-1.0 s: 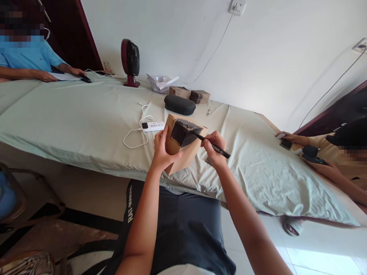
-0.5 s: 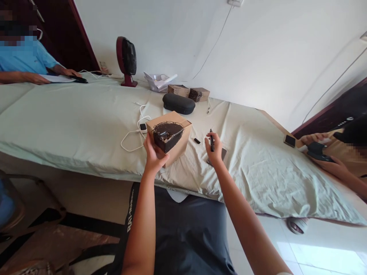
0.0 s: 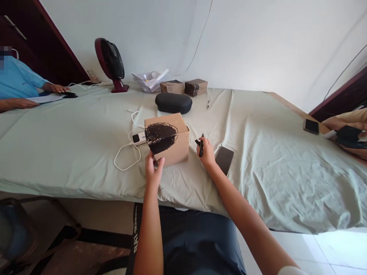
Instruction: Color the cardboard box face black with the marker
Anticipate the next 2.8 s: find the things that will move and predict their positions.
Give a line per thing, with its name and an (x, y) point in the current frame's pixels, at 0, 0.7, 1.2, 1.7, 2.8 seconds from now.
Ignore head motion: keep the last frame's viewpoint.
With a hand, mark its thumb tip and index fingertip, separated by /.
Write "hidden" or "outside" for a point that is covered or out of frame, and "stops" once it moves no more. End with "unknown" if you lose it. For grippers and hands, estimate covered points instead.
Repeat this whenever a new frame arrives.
black marker: (201, 146) (184, 169) (184, 174) (189, 172) (197, 152)
black marker cap: (184, 154) (170, 159) (167, 159) (174, 160) (196, 143)
right hand: (199, 146)/(197, 140) (178, 169)/(173, 163) (176, 174)/(172, 171) (180, 169)/(172, 168) (211, 152)/(226, 139)

